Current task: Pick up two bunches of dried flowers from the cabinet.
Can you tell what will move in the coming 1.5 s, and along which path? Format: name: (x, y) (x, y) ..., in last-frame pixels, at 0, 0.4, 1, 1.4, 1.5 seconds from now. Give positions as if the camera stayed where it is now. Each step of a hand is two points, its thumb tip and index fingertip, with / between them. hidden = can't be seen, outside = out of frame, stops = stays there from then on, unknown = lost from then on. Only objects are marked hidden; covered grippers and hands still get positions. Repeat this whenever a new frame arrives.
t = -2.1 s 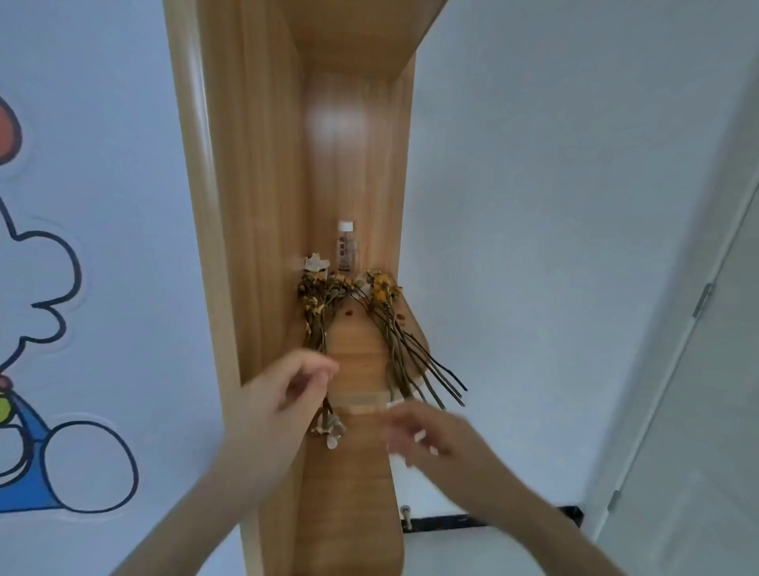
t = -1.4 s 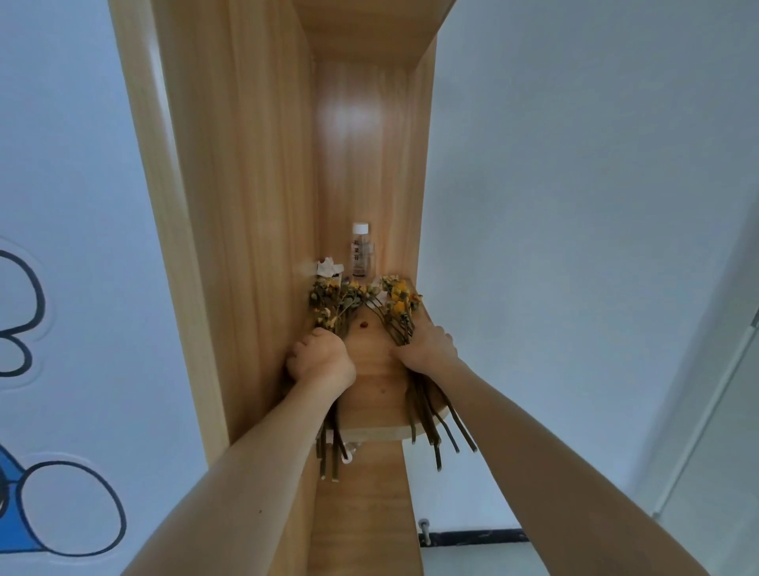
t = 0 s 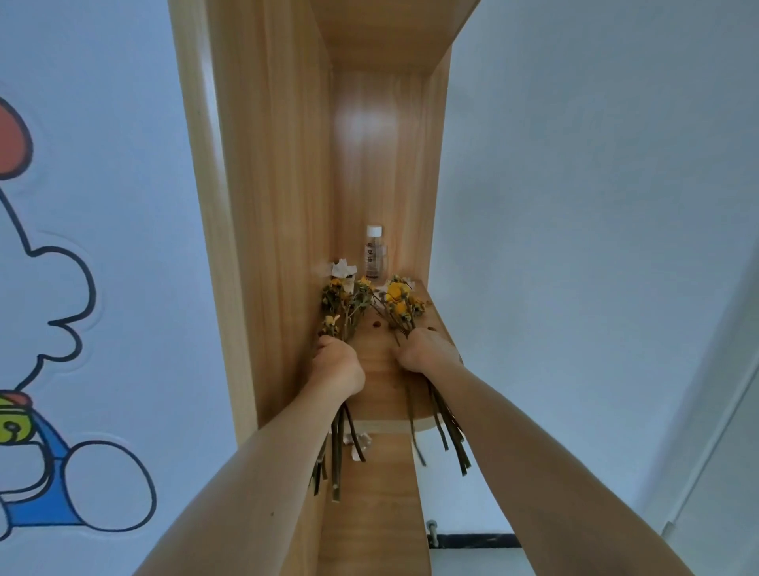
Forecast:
bunch of dried flowers with small yellow buds: (336, 368) (335, 365) (335, 384) outside outside
bunch of dried flowers with large yellow roses: (422, 362) (434, 360) (541, 385) outside outside
left hand: (345, 374)/(308, 339) (344, 367)/(311, 336) (362, 360)/(335, 351) outside/(387, 575) outside
right hand: (398, 344)/(410, 350) (424, 348)/(420, 351) (517, 353)/(517, 378) outside outside

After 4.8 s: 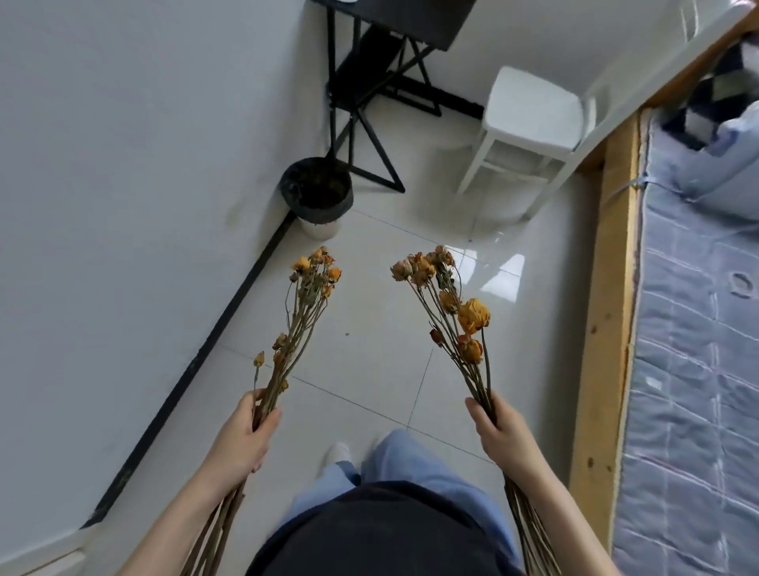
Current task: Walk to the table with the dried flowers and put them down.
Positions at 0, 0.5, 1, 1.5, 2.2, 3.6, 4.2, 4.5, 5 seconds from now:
bunch of dried flowers with small yellow buds: (261, 410) (360, 259) (418, 162) (450, 77) (487, 7) outside outside outside outside
bunch of dried flowers with large yellow roses: (486, 404) (531, 277) (562, 191) (573, 103) (576, 20) outside outside outside outside
left hand: (282, 408)/(281, 399) (371, 263)/(366, 255) (426, 165)/(421, 161) (460, 79)/(456, 80) (492, 12)/(491, 9) outside outside outside outside
right hand: (465, 401)/(475, 419) (515, 272)/(519, 287) (547, 187)/(550, 195) (561, 99)/(564, 108) (567, 18)/(571, 26) outside outside outside outside

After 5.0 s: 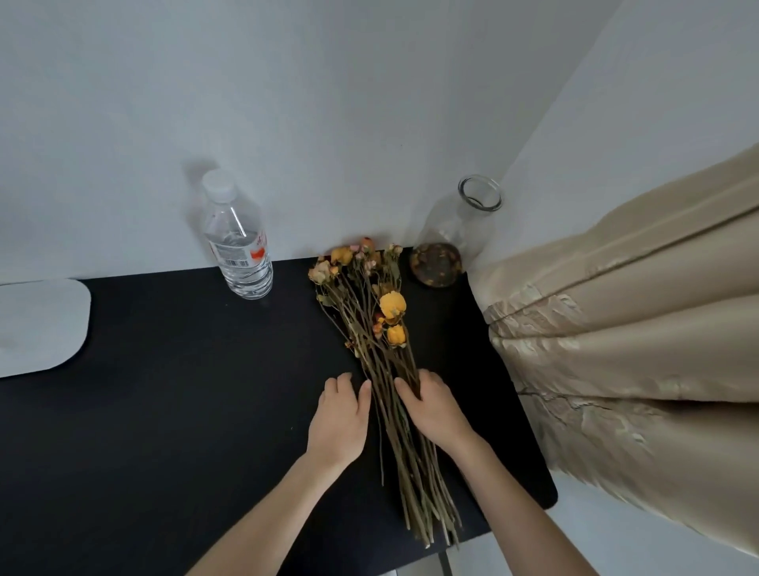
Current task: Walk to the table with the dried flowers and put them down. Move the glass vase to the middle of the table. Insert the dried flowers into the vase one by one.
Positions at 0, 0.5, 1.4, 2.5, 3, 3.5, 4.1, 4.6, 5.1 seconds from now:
clear glass vase: (454, 234) (454, 234) (461, 231) (209, 424) (196, 441) (199, 435) (195, 442) stops
left hand: (364, 379)/(350, 364) (352, 346)/(359, 331) (464, 272)/(431, 211) (227, 499)/(144, 448) (221, 499)/(142, 452) (226, 483)/(147, 437) (289, 529)/(284, 547) (372, 376)/(370, 399) (369, 370)/(369, 390)
right hand: (397, 376)/(404, 375) (434, 324)/(440, 310) (453, 204)/(485, 197) (140, 461)/(163, 397) (131, 474)/(158, 405) (146, 452)/(167, 391) (355, 384)/(346, 378) (394, 381)/(398, 375) (375, 371)/(389, 366)

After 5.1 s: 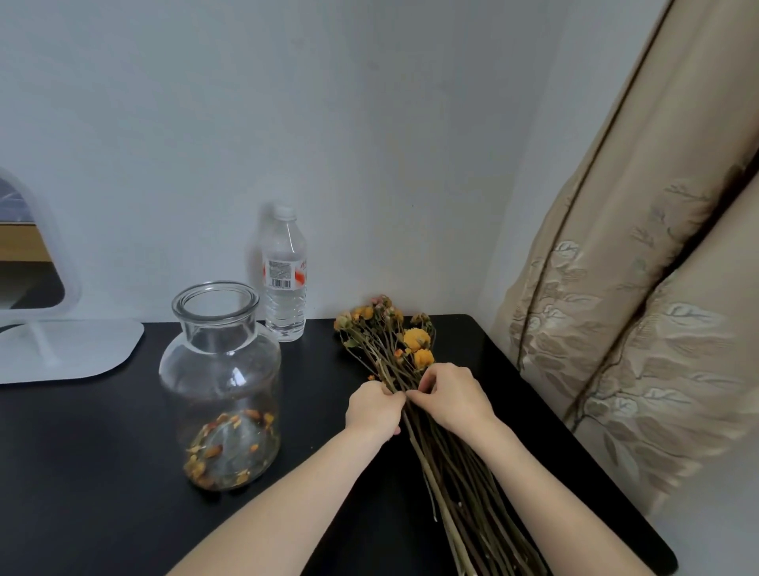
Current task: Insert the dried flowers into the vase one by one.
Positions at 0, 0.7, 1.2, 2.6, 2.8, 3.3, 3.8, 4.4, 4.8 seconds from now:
dried flower with small bud on long dark stem: hidden hidden (420, 405) (420, 395) (425, 365) (402, 245) outside outside (221, 178)
large yellow dried rose on short stem: hidden (453, 412) (468, 421) (509, 445) (522, 446) (481, 369) (295, 139) (264, 140) (237, 279)
left hand: (398, 391)/(398, 406) (397, 395)/(387, 411) (432, 393)/(432, 416) (437, 376)/(418, 381) (438, 359)/(433, 376) (404, 241)/(413, 255) outside outside (206, 166)/(221, 183)
right hand: (405, 388)/(419, 387) (418, 369)/(420, 371) (429, 391)/(437, 399) (471, 380)/(469, 394) (476, 370)/(473, 382) (466, 272)/(458, 283) (338, 6)/(316, 9) (276, 43)/(256, 43) (229, 199)/(223, 210)

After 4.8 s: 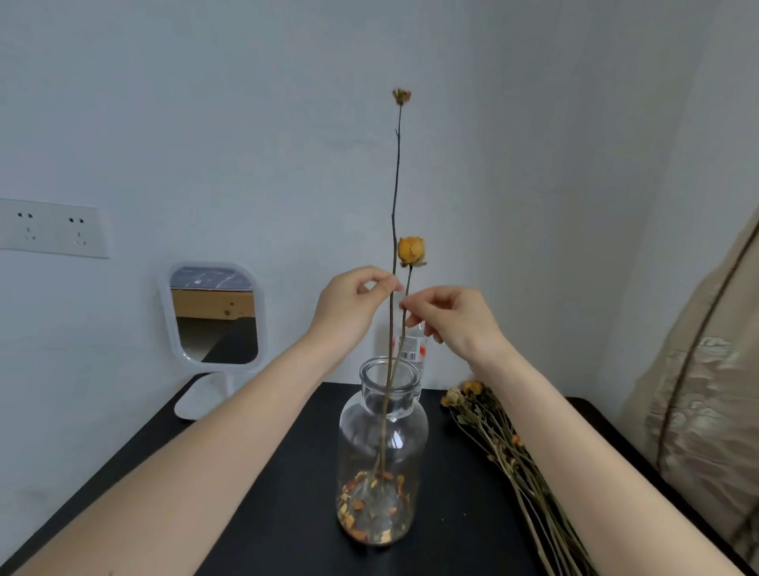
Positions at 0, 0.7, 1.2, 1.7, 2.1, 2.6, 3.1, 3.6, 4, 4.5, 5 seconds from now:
dried flower with small bud on long dark stem: (394, 279) (388, 353) stops
large yellow dried rose on short stem: (397, 356) (392, 413) stops
orange-yellow dried rose on long stem: hidden hidden hidden hidden (534, 495) (522, 487) (514, 474) (523, 449) (521, 371) (416, 177) (377, 235)
pale greenish dried rose on long stem: hidden hidden hidden hidden hidden (563, 470) (578, 472) (607, 438) (585, 342) (512, 172) (444, 217)
left hand: (394, 275)/(405, 287) (389, 347)/(376, 350) (538, 496)/(531, 504) (546, 474)/(537, 493) (535, 484)/(528, 499) (536, 476)/(533, 493) (517, 460)/(511, 476) (528, 435)/(527, 456) (532, 351)/(532, 362) (423, 169)/(425, 188) (376, 225)/(385, 235)
right hand: (405, 297)/(398, 304) (416, 354)/(418, 357) (577, 481)/(575, 479) (561, 475)/(569, 479) (554, 476)/(558, 482) (557, 457)/(556, 461) (571, 460)/(572, 467) (590, 411)/(584, 415) (578, 313)/(569, 323) (521, 150)/(504, 159) (449, 208)/(432, 218)

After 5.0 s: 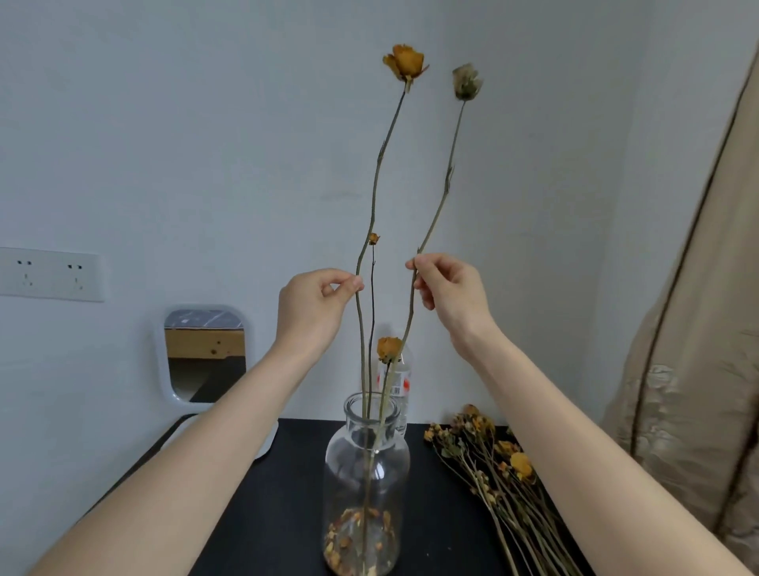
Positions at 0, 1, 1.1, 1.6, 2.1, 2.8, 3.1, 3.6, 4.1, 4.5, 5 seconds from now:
orange-yellow dried rose on long stem: (358, 279) (356, 374) (358, 379) stops
pale greenish dried rose on long stem: (416, 264) (392, 343) (385, 357) (367, 385) stops
branched dried stem with tiny buds: hidden hidden hidden hidden (516, 563) (489, 546) (481, 539) (477, 537) (471, 532) (473, 523) (472, 510)
thin dried stem with pinkish bud: hidden hidden hidden hidden hidden hidden hidden (575, 518) (568, 506) (565, 516) (575, 501)
left hand: (357, 272)/(365, 281) (359, 362)/(360, 365) (361, 372)/(362, 377) (366, 384)/(353, 390) (521, 535)/(506, 540) (490, 520)/(486, 545) (483, 511)/(478, 532) (479, 508)/(475, 530) (470, 502)/(467, 526) (473, 497)/(472, 517) (473, 492)/(472, 512)
right hand: (420, 256)/(405, 266) (392, 332)/(384, 346) (383, 350)/(380, 364) (380, 372)/(390, 381) (541, 494)/(542, 501) (554, 510)/(561, 508) (551, 510)/(558, 512) (547, 515)/(556, 532) (558, 494)/(554, 520) (546, 485)/(549, 508) (548, 472)/(555, 482)

